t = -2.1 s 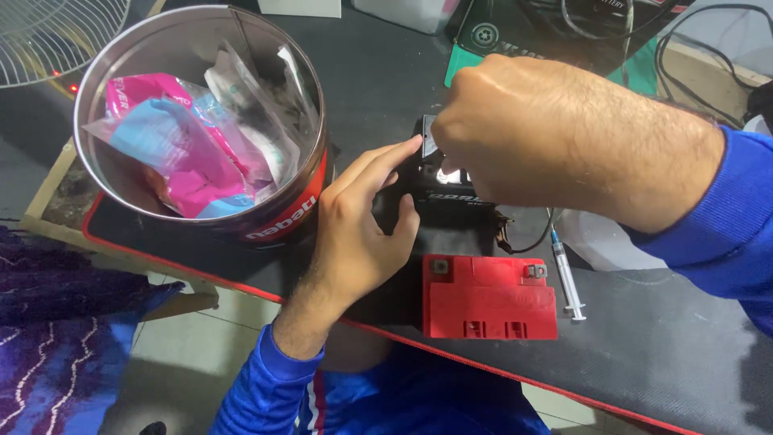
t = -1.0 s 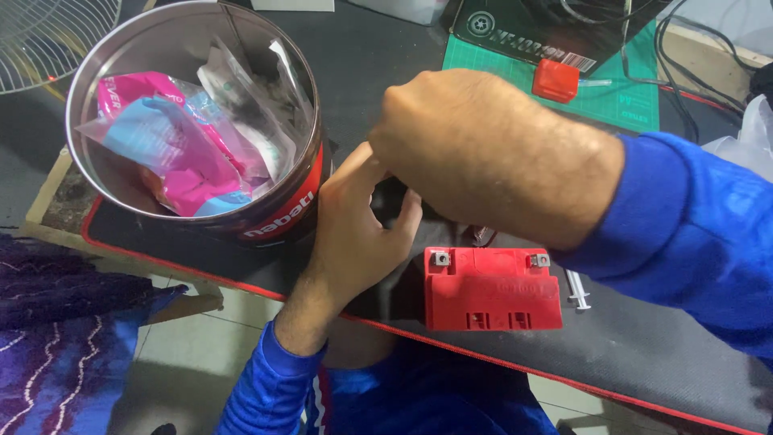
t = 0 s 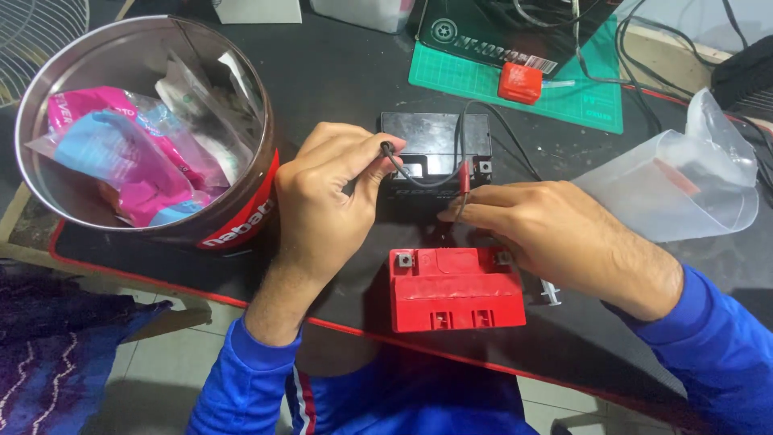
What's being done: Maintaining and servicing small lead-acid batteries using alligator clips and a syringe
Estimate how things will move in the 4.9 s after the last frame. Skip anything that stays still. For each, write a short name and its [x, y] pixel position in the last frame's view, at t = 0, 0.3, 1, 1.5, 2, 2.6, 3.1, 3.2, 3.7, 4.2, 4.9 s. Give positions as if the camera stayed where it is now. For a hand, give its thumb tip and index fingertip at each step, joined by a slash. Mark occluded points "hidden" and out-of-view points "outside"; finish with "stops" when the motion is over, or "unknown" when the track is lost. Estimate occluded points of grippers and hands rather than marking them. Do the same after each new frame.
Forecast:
alligator clip on red-sleeved lead: [449, 226] [452, 229] [477, 214] [542, 126] [524, 175] [570, 150] [537, 197] [541, 197] [526, 119] [482, 110] [540, 131]
left hand: [391, 148]/[398, 146] [397, 154]/[400, 137] [398, 153]/[394, 135] [395, 151]/[400, 135] [398, 150]/[403, 139] [397, 161]/[391, 118] [411, 320]/[395, 235] [439, 350]/[405, 235] [436, 361]/[395, 210] [418, 358]/[388, 213] [378, 193]/[377, 155]
right hand: [511, 239]/[444, 219] [496, 233]/[449, 229] [504, 220]/[491, 210] [533, 167]/[512, 162] [520, 227]/[487, 194] [558, 211]/[535, 161] [535, 258]/[530, 198] [544, 253]/[536, 194] [533, 189]/[535, 150] [503, 163]/[508, 122] [560, 139]/[516, 113]

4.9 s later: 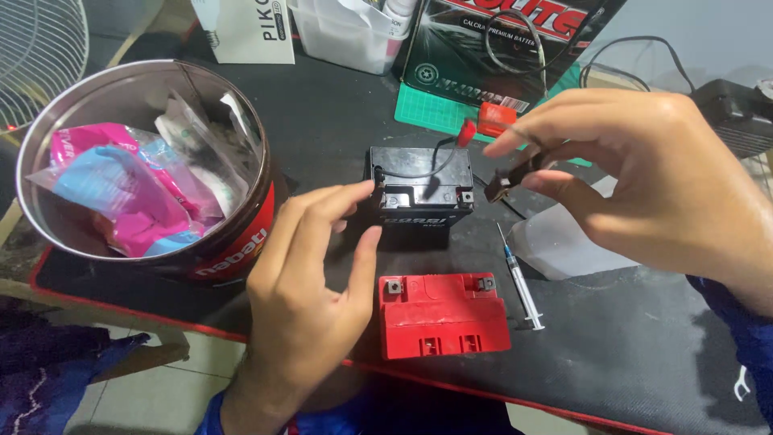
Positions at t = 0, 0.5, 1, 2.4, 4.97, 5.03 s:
black Rossi battery: [419, 187] [427, 173] [386, 165] [396, 166] [406, 170] [414, 169]
alligator clip on red-sleeved lead: [510, 179] [511, 176] [505, 177] [492, 173] [507, 191] [507, 191]
left hand: [370, 226]/[369, 191] [446, 223]/[459, 186] [486, 204]/[492, 145] [468, 192]/[483, 141] [494, 192]/[493, 165] [495, 195]/[491, 144]
right hand: [531, 178]/[492, 155] [530, 180]/[502, 177] [515, 178]/[501, 160] [491, 184]/[469, 160] unknown

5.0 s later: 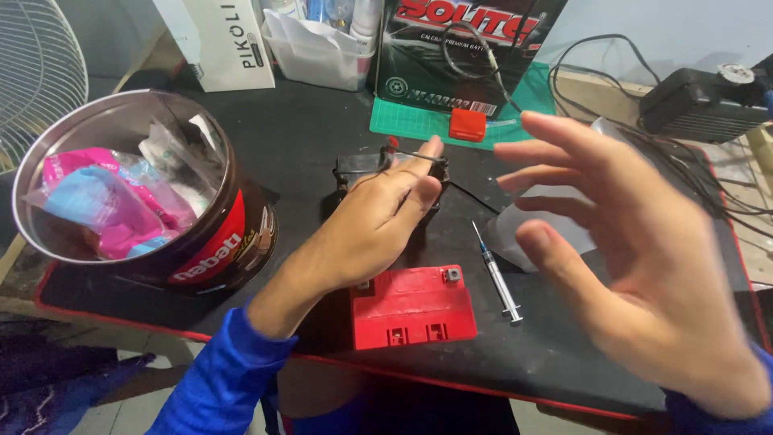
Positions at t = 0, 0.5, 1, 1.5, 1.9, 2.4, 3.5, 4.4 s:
black Rossi battery: [366, 167] [396, 194] [397, 189] [396, 180] [390, 180] [378, 160] [322, 90] [348, 129]
alligator clip on black lead: [339, 178] [339, 178] [339, 178] [346, 168] [335, 147] [328, 128] [275, 62] [295, 98]
alligator clip on red-sleeved lead: [441, 169] [441, 169] [441, 169] [446, 190] [422, 191] [399, 172] [349, 88] [355, 96]
left hand: [435, 182]/[441, 139] [337, 268]/[341, 229] [373, 233]/[336, 149] [366, 210]/[343, 166] [403, 225]/[316, 142] [401, 200]/[299, 115] [359, 130]/[269, 77] [379, 109]/[281, 72]
right hand: [530, 228]/[532, 118] [434, 222]/[436, 159] [417, 223]/[433, 153] [419, 220]/[439, 163] [478, 232]/[440, 158] [442, 211]/[432, 165] [435, 231]/[414, 191] [443, 229]/[417, 196]

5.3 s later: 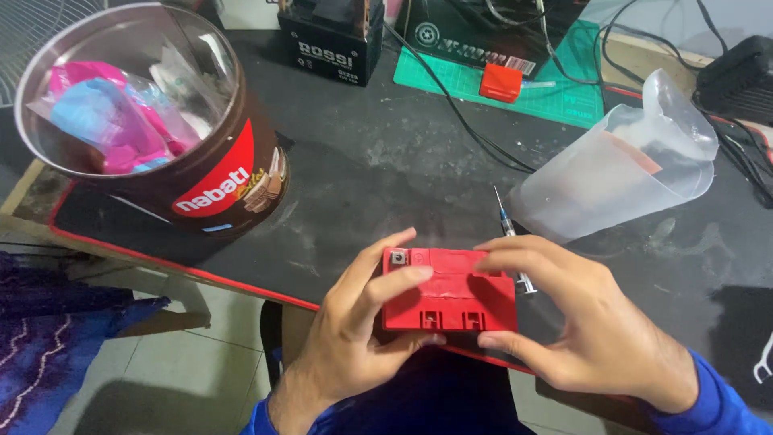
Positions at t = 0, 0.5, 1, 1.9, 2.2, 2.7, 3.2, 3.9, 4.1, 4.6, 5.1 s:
red battery: [449, 290] [450, 293] [430, 275] [429, 267] [437, 263] [432, 270] [441, 273] [453, 273] [441, 271] [432, 270] [428, 272]
left hand: [441, 334]/[419, 271] [448, 331]/[416, 275] [398, 287]/[362, 233] [474, 375]/[386, 219] [453, 335]/[410, 203] [386, 318]/[404, 218] [437, 349]/[439, 245] [443, 308]/[413, 248] [396, 286]/[384, 252] [384, 267]/[368, 260] [378, 269]/[378, 269]
right hand: [479, 341]/[480, 265] [489, 334]/[499, 275] [480, 344]/[498, 285] [474, 306]/[475, 227] [449, 320]/[488, 217] [459, 310]/[485, 221] [461, 315]/[485, 230] [467, 310]/[489, 225] [467, 311]/[486, 224] [475, 297]/[460, 255] [456, 274]/[452, 259]

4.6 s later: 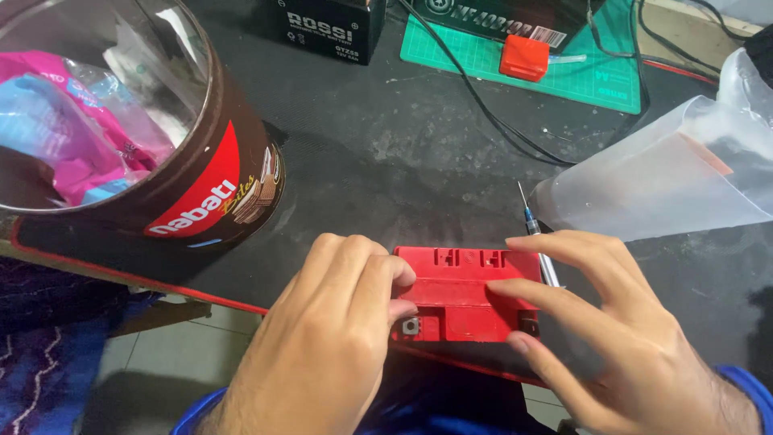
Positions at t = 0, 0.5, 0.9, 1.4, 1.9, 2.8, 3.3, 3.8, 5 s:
red battery: [465, 295] [461, 298] [483, 298] [506, 304] [467, 291] [470, 300] [468, 297] [466, 294] [457, 263]
left hand: [410, 294]/[395, 292] [405, 299]/[406, 302] [467, 298]/[457, 284] [516, 370]/[502, 287] [479, 329]/[504, 293] [521, 356]/[506, 314] [519, 342]/[516, 310] [480, 351]/[426, 305] [453, 306]/[403, 229]
right hand: [520, 333]/[502, 283] [498, 307]/[491, 286] [500, 303]/[496, 271] [523, 304]/[515, 286] [530, 339]/[525, 300] [751, 314]/[724, 302] [628, 276]/[643, 245] [664, 245]/[651, 236] [496, 338]/[532, 275]

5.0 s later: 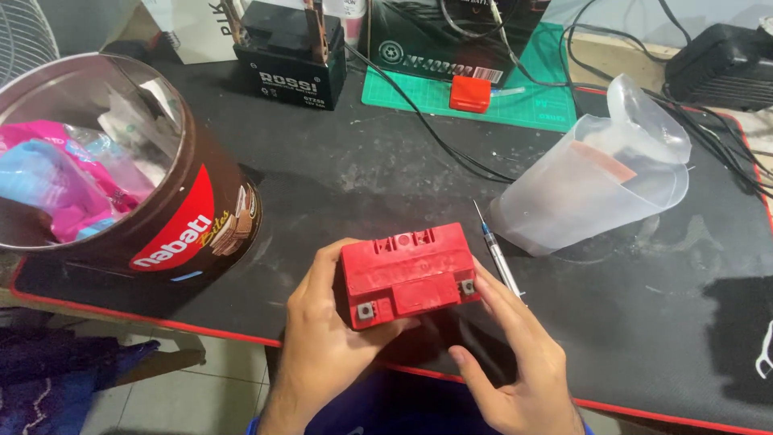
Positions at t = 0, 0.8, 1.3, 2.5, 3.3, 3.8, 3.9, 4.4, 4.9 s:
red battery: [409, 274] [412, 276] [407, 274] [407, 273] [410, 297] [408, 288] stops
left hand: [415, 317]/[365, 249] [427, 315]/[403, 268] [424, 315]/[390, 266] [421, 328]/[348, 223] [421, 345]/[377, 271] [417, 343]/[371, 258] [415, 346]/[370, 261] [415, 350]/[370, 264] [412, 344]/[374, 259]
right hand: [457, 343]/[480, 280] [450, 351]/[480, 281] [448, 348]/[477, 280] [445, 348]/[477, 282] [471, 343]/[485, 307] [572, 258]/[647, 190] [534, 252]/[590, 181] [576, 260]/[590, 218] [589, 165]/[561, 149]

